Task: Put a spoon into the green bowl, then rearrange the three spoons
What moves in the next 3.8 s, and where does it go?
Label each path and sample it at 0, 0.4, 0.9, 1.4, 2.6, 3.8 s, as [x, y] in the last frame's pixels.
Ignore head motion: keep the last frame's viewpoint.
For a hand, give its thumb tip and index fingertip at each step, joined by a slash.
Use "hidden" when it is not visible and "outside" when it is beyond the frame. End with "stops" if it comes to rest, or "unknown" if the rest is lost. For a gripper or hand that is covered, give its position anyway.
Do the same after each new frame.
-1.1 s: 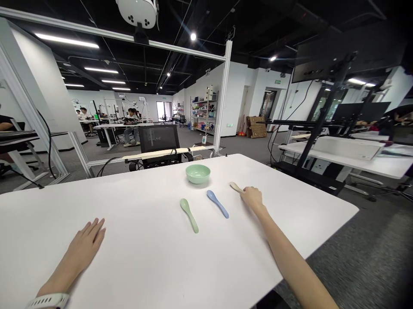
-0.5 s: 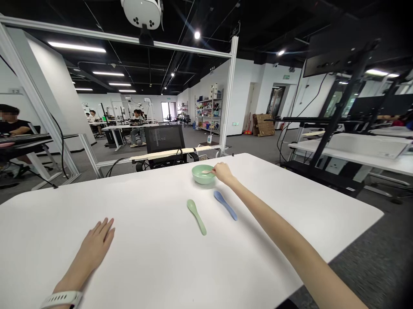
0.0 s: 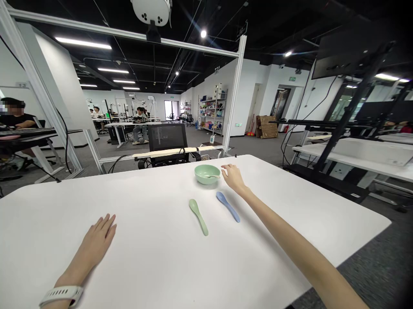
beige spoon: [212, 177] [212, 177] [212, 177] [207, 175] [192, 220] [196, 218]
green spoon: [199, 216] [199, 216] [199, 216] [199, 216] [206, 203] [251, 194]
left hand: [113, 226]/[114, 217] [113, 226]/[113, 216] [113, 226]/[112, 217] [113, 226]/[114, 217] [186, 212]/[189, 223] [190, 207]/[189, 216]
right hand: [223, 169]/[221, 167] [232, 197]/[226, 195] [226, 173]/[221, 171] [209, 173]/[208, 173] [207, 206]/[203, 196] [253, 197]/[249, 195]

